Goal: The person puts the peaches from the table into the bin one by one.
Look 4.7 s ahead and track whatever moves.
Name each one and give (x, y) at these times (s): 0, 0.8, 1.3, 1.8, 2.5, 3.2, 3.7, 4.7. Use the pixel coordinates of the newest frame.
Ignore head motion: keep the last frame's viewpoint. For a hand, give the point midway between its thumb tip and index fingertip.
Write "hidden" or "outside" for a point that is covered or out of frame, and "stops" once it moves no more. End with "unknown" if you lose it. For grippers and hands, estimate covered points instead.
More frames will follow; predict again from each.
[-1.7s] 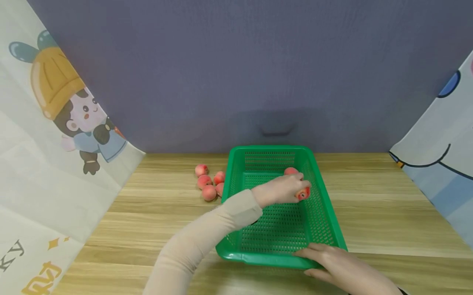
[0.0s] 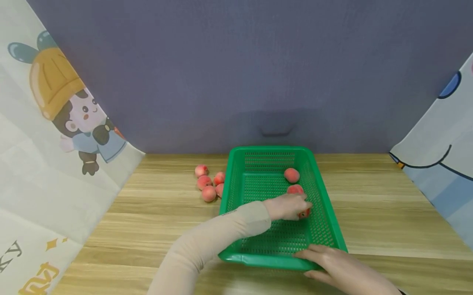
left hand: (308, 216) (306, 216) (306, 217) (307, 218) (305, 216) (289, 208) (269, 196) (228, 186)

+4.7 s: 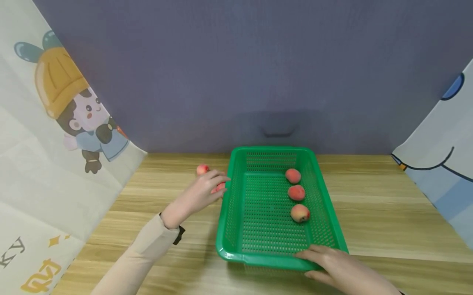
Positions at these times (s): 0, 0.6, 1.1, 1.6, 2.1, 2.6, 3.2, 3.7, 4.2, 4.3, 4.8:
pink-orange peach: (210, 194) (210, 194) (210, 194) (211, 193) (211, 193) (212, 193) (210, 192) (209, 190) (212, 185) (212, 184) (221, 177)
left hand: (230, 185) (218, 191) (215, 192) (215, 191) (215, 193) (216, 193) (213, 192) (210, 192) unknown

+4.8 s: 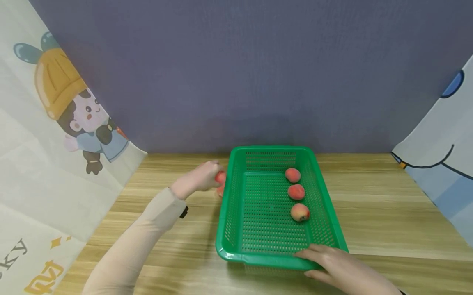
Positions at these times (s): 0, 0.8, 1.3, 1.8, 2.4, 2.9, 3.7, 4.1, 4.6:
pink-orange peach: (220, 177) (241, 175) (257, 177) (271, 183) (287, 192) (297, 200) (305, 215) (307, 219) (309, 225)
left hand: (222, 182) (243, 177) (258, 181) (272, 186) (289, 195) (300, 204) (310, 218) (313, 224) (314, 231)

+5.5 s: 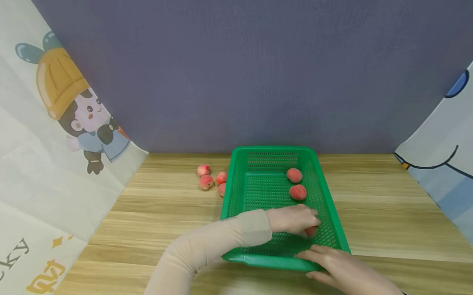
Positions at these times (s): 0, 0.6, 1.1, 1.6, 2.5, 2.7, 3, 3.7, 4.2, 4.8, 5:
left hand: (315, 237) (313, 240) (314, 241) (314, 241) (313, 232) (309, 229) (302, 224) (284, 210) (272, 201) (256, 187) (250, 183)

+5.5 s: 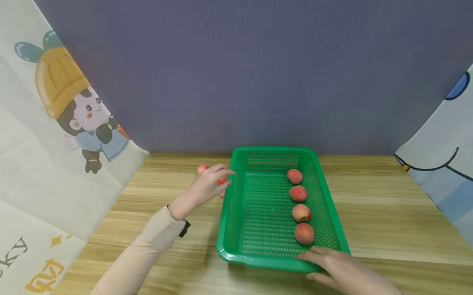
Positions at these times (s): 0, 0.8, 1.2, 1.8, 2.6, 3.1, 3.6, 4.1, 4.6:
left hand: (234, 178) (217, 175) (213, 176) (212, 178) (212, 180) (213, 181) (213, 182) (213, 180) (214, 177)

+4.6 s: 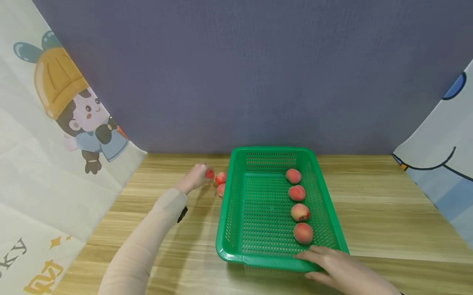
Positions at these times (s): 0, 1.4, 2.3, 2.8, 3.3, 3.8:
pink-red peach: (208, 175) (221, 157) (243, 155) (257, 156) (266, 159) (269, 162)
left hand: (213, 177) (225, 159) (246, 157) (261, 158) (268, 163) (273, 166)

